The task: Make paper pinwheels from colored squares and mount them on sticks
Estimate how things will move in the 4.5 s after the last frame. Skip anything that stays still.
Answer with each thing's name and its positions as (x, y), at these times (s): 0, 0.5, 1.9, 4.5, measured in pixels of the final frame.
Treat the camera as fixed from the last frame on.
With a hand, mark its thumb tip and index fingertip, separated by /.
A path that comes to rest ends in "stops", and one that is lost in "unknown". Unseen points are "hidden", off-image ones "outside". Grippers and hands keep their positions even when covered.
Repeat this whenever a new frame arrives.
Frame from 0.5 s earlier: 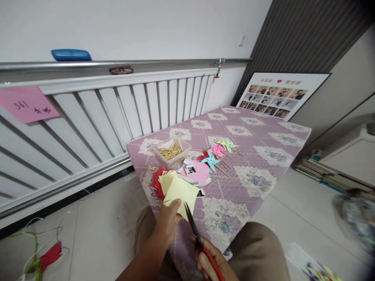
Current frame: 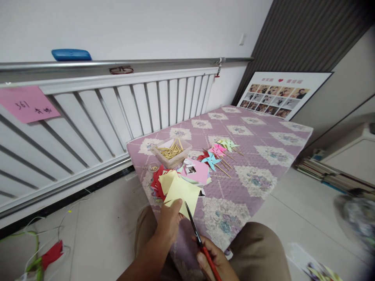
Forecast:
pale yellow paper square: (182, 195) (182, 196) (187, 219) (185, 198)
red-handled scissors: hidden (200, 243) (222, 226) hidden
left hand: (184, 199)/(185, 195) (184, 199)/(184, 196) (183, 219)/(183, 219) (186, 202)/(188, 199)

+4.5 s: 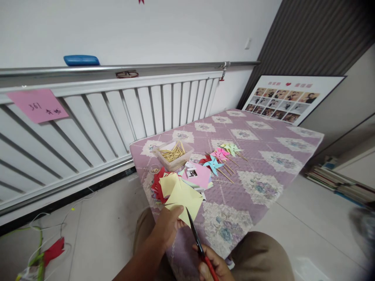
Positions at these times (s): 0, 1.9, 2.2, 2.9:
pale yellow paper square: (184, 201) hidden hidden (197, 250)
red-handled scissors: hidden (229, 238) (229, 220) (218, 250)

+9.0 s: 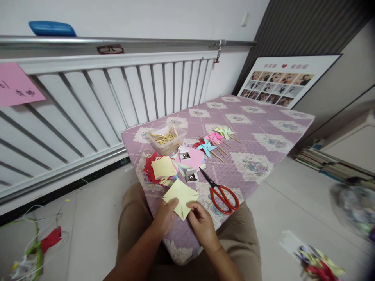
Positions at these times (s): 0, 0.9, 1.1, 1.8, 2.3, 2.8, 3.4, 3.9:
pale yellow paper square: (181, 197) (180, 199) (180, 198) (180, 199) (182, 203) (185, 209) (186, 202) (181, 198)
left hand: (181, 198)/(181, 193) (180, 199)/(181, 191) (181, 199)/(182, 193) (180, 200)/(181, 193) (183, 203)/(186, 197) (184, 203)/(189, 204) (183, 205)/(186, 201) (181, 200)/(182, 197)
right hand: (189, 210)/(187, 207) (187, 211)/(185, 209) (187, 211)/(185, 209) (187, 213)/(185, 209) (204, 202)/(201, 200) (193, 205)/(198, 200) (193, 203)/(199, 196) (188, 209)/(195, 193)

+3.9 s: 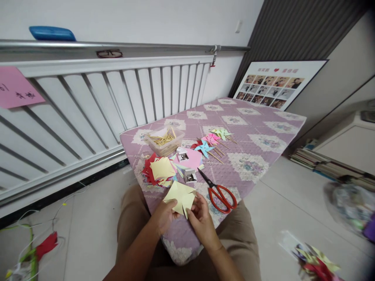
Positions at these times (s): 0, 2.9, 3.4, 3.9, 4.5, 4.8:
pale yellow paper square: (180, 198) (184, 201) (183, 202) (188, 210) (187, 215) (189, 208)
right hand: (187, 209)/(194, 193) (188, 208)/(191, 213) (186, 208)/(190, 213) (197, 196)/(200, 188) (187, 216)/(184, 215) (187, 208)/(183, 204)

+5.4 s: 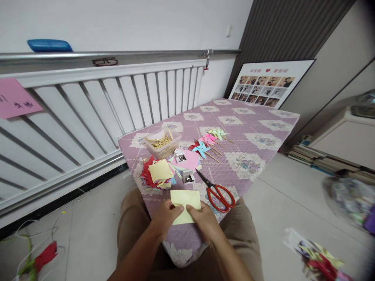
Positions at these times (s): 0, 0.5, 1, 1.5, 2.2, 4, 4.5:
pale yellow paper square: (185, 206) (184, 207) (182, 208) (184, 210) (186, 210) (187, 212) (187, 214)
left hand: (185, 207)/(186, 202) (185, 207)/(185, 203) (183, 207)/(185, 204) (185, 211)/(187, 207) (186, 212)/(187, 209) (184, 214)/(188, 210) (182, 215)/(185, 215)
right hand: (185, 205)/(182, 202) (185, 205)/(182, 202) (191, 211)/(194, 197) (190, 222)/(189, 224) (189, 220)/(192, 227) (193, 209)/(190, 206) (192, 208)/(192, 203)

